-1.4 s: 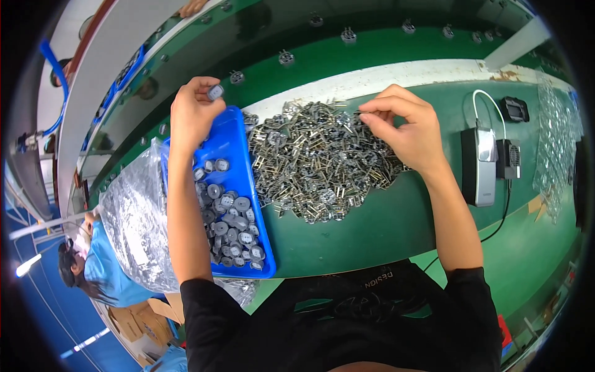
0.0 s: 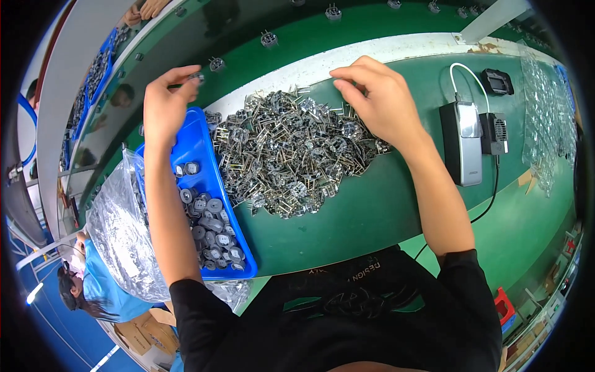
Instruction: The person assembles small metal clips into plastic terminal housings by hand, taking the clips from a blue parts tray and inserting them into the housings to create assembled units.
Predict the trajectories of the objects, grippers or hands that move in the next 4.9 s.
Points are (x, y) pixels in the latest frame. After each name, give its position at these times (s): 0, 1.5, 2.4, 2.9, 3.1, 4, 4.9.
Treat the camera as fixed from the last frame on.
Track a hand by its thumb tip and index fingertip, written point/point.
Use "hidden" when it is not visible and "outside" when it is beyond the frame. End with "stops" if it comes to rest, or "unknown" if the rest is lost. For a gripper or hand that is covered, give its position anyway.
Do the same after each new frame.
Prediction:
grey plastic housing: (197, 79) (240, 53) stops
grey plastic housing: hidden (284, 136) (286, 142) (178, 92) hidden hidden (217, 72)
grey plastic housing: hidden (136, 133) (136, 133) (136, 133) (145, 128) (209, 100) (300, 124)
metal pronged clip: hidden (300, 132) (291, 141) hidden hidden hidden hidden
metal pronged clip: hidden hidden hidden (345, 108) (349, 103) (343, 91) hidden
left hand: (197, 80)/(201, 68) (289, 152)/(294, 120) (294, 151)/(300, 124) (177, 88)/(178, 81) (180, 86)/(181, 80) (215, 110)/(214, 86) (295, 137)/(298, 110)
right hand: (341, 86)/(335, 77) (307, 131)/(307, 120) (311, 139)/(301, 130) (355, 105)/(343, 98) (362, 104)/(357, 98) (338, 98)/(325, 80) (319, 120)/(315, 111)

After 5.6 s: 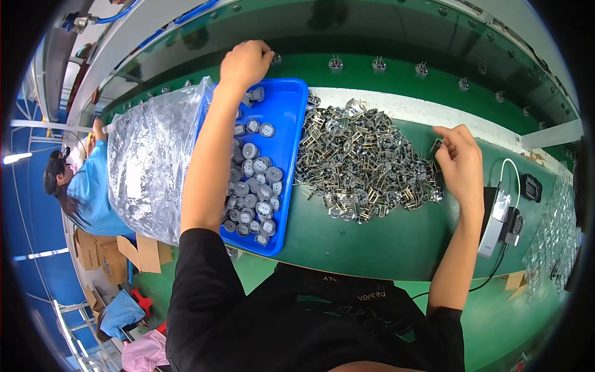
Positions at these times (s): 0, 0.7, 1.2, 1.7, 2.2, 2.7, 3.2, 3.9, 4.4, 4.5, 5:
grey plastic housing: (275, 58) (311, 57) stops
grey plastic housing: hidden hidden (369, 160) (382, 164) (290, 45) (281, 54) (371, 56) stops
grey plastic housing: hidden hidden (341, 162) (355, 168) (361, 152) (371, 128) (385, 85) (389, 160) (388, 164) (389, 165) (387, 170)
metal pronged clip: hidden (424, 148) (383, 166) (372, 164) hidden hidden hidden hidden hidden hidden hidden
metal pronged clip: hidden hidden hidden hidden hidden hidden (405, 153) (404, 167) (399, 160) (396, 163) (389, 170)
left hand: (270, 55)/(266, 55) (257, 130)/(267, 113) (342, 167)/(356, 142) (366, 174)/(378, 156) (282, 46)/(285, 40) (269, 52)/(271, 50) (321, 76)/(338, 73) (383, 173)/(398, 139) (384, 183)/(396, 146) (385, 184)/(396, 147) (382, 186)/(394, 154)
right hand: (441, 150)/(436, 134) (424, 149)/(428, 141) (384, 171)/(390, 162) (383, 171)/(386, 164) (446, 162)/(447, 160) (447, 167)/(444, 154) (406, 165)/(406, 154) (401, 174)/(402, 160) (402, 163)/(407, 152) (401, 164)/(405, 156) (398, 169)/(402, 163)

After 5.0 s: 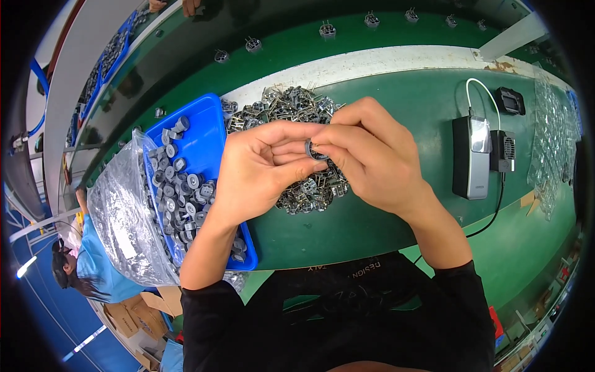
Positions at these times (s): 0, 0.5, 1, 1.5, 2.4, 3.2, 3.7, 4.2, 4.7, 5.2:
grey plastic housing: (316, 149) (248, 94) (197, 68) (246, 43) stops
grey plastic housing: (160, 112) (160, 112) (160, 112) (160, 112) (239, 133) (284, 164) (287, 169) (285, 172) (252, 163) (188, 62)
grey plastic housing: hidden hidden hidden hidden (159, 109) (159, 109) (159, 109) (159, 109) (159, 109) (168, 98)
metal pronged clip: hidden hidden (366, 117) (368, 89) (331, 55) (310, 143) (300, 165) (297, 170) hidden hidden
left hand: (317, 167)/(318, 127) (238, 92)/(240, 77) (196, 64)/(197, 54) (169, 91)/(163, 82) (247, 149)/(253, 118) (301, 181)/(302, 143) (305, 186)/(308, 145) (300, 188)/(307, 147) (258, 168)/(261, 139) (192, 62)/(190, 55)
right hand: (325, 143)/(323, 136) (368, 90)/(355, 78) (378, 117)/(372, 113) (380, 91)/(375, 86) (341, 62)/(346, 52) (316, 146)/(313, 128) (305, 163)/(302, 152) (306, 164)/(301, 159) (340, 118)/(331, 107) (373, 114)/(374, 102)

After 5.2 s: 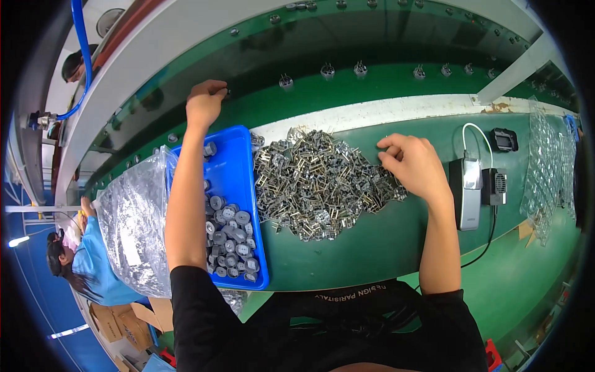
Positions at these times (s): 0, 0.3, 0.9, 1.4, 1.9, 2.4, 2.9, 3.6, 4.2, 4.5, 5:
grey plastic housing: (226, 92) (245, 87) stops
grey plastic housing: (202, 121) (205, 116) (212, 108) (327, 159) (330, 168) (337, 172) (293, 135) (255, 92) stops
grey plastic housing: (173, 138) (173, 138) (173, 138) (173, 138) (173, 138) (173, 138) (173, 138) (173, 138) (255, 118) (331, 170) (343, 183)
metal pronged clip: hidden hidden (372, 156) (359, 160) (342, 166) (335, 175) (286, 131) hidden hidden hidden hidden
metal pronged clip: hidden hidden hidden hidden hidden hidden hidden hidden (359, 162) (346, 163) (346, 180)
left hand: (224, 91)/(223, 84) (223, 92)/(222, 84) (219, 117)/(215, 102) (311, 157)/(323, 144) (323, 185)/(323, 150) (330, 192)/(328, 162) (283, 136)/(282, 120) (205, 89)/(203, 89) (254, 120)/(255, 105) (329, 182)/(334, 156) (337, 203)/(345, 175)
right hand: (382, 158)/(383, 148) (384, 156)/(381, 145) (380, 152)/(375, 148) (329, 188)/(332, 177) (343, 171)/(347, 158) (341, 172)/(347, 168) (378, 154)/(371, 142) (396, 148)/(387, 140) (366, 163)/(364, 156) (350, 168)/(352, 157) (352, 181)/(353, 174)

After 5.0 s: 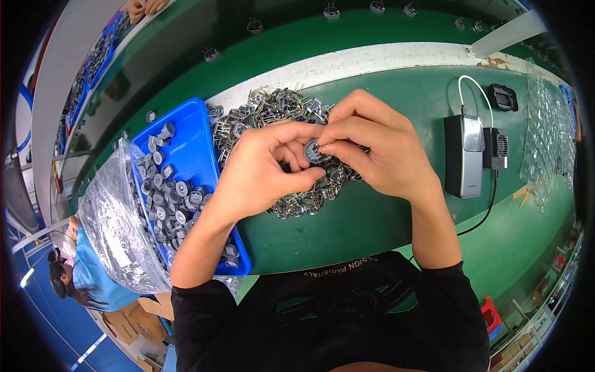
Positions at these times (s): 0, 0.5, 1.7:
grey plastic housing: (316, 152) (312, 157) (206, 65)
left hand: (312, 175)/(319, 141) (312, 175)/(319, 150) (167, 74)/(171, 62)
right hand: (327, 149)/(327, 141) (321, 153)/(322, 148) (381, 123)/(376, 114)

